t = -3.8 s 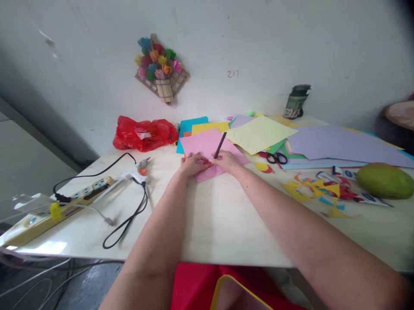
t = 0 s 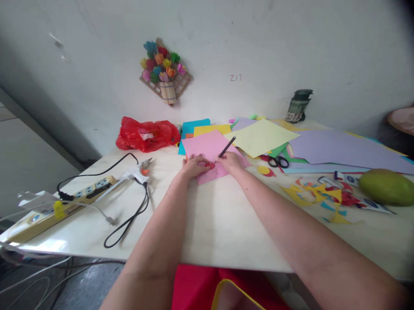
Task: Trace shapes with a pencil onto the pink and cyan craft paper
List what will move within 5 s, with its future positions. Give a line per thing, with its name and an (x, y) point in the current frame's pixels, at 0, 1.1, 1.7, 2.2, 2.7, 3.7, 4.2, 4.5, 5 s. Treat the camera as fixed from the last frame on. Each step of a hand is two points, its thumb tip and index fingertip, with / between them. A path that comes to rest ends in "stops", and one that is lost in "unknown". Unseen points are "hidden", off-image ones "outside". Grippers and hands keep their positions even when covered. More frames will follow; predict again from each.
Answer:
black pencil: (227, 147) (226, 149) (227, 147) (227, 146) (228, 145) (220, 144) (217, 143) (217, 145) (213, 145)
left hand: (213, 167)/(209, 164) (212, 167)/(209, 163) (213, 167)/(209, 164) (213, 167)/(209, 164) (213, 167)/(209, 164) (212, 167)/(202, 159) (210, 167)/(196, 160) stops
right hand: (215, 158)/(216, 158) (213, 159)/(216, 158) (215, 158)/(217, 158) (215, 158)/(217, 158) (216, 156)/(217, 156) (210, 154)/(213, 157) (207, 154)/(209, 157) (206, 156)/(208, 160) (204, 157)/(208, 160)

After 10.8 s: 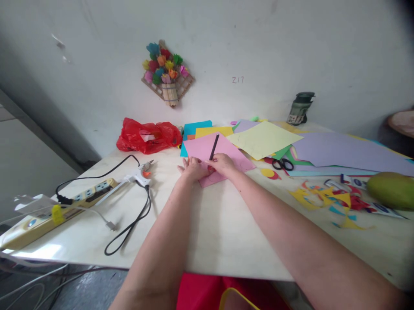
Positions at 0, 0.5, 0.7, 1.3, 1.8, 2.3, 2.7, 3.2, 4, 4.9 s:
black pencil: (214, 147) (214, 147) (214, 147) (214, 148) (214, 148) (230, 142) (240, 139) (249, 138) (220, 148) (218, 149)
red circle template: (211, 169) (211, 169) (212, 169) (212, 168) (211, 169) (213, 168) (212, 167) (206, 161) (206, 165) (205, 165)
left hand: (211, 172)/(200, 163) (212, 175)/(207, 163) (211, 176)/(207, 164) (211, 176)/(207, 165) (211, 176)/(207, 165) (214, 166)/(206, 163) (215, 167)/(206, 169) (204, 160)/(203, 162) (208, 165)/(204, 167) (207, 166)/(203, 166)
right hand: (206, 161)/(210, 164) (205, 161)/(211, 165) (205, 162)/(211, 165) (206, 162)/(211, 165) (207, 164)/(212, 165) (216, 152)/(215, 157) (224, 145)/(223, 150) (232, 145)/(231, 150) (210, 162)/(211, 164) (209, 164)/(212, 164)

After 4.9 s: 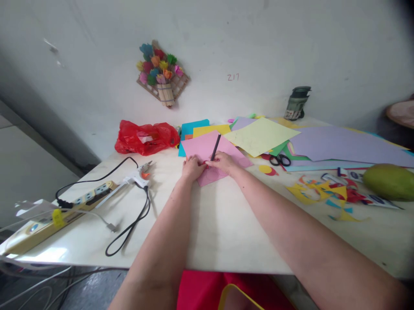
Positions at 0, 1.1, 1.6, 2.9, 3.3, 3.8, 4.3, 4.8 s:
black pencil: (215, 148) (216, 147) (216, 147) (243, 137) (242, 138) (230, 137) (239, 141) (236, 142)
red circle template: (203, 164) (203, 164) (205, 164) (192, 153) (202, 162) (190, 159) (209, 161) (211, 165)
left hand: (205, 165)/(201, 166) (206, 164)/(201, 166) (207, 164)/(201, 166) (192, 153)/(187, 157) (201, 162)/(196, 162) (189, 158)/(186, 160) (207, 160)/(205, 163) (209, 163)/(207, 166)
right hand: (206, 163)/(209, 163) (207, 163)/(211, 163) (208, 162)/(211, 162) (227, 145)/(228, 152) (228, 148)/(228, 153) (217, 148)/(219, 153) (222, 144)/(221, 151) (220, 147)/(220, 153)

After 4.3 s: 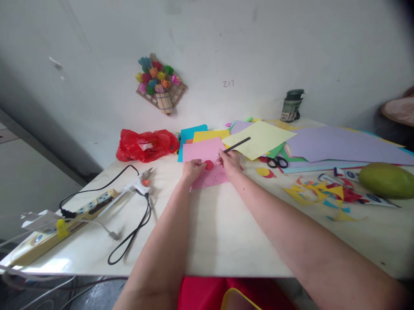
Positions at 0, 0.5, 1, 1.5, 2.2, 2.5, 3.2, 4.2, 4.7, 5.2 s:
black pencil: (235, 146) (233, 146) (232, 147) (231, 146) (231, 146) (222, 148) stops
left hand: (206, 164)/(204, 168) (208, 167)/(206, 171) (208, 169)/(205, 172) (209, 170)/(204, 170) (211, 170)/(204, 166) (205, 170)/(205, 165) (208, 176)/(208, 168) (208, 174)/(209, 168) stops
right hand: (220, 149)/(219, 155) (218, 152)/(218, 158) (218, 153)/(217, 158) (217, 153)/(217, 159) (216, 154)/(216, 159) (213, 157)/(214, 161) stops

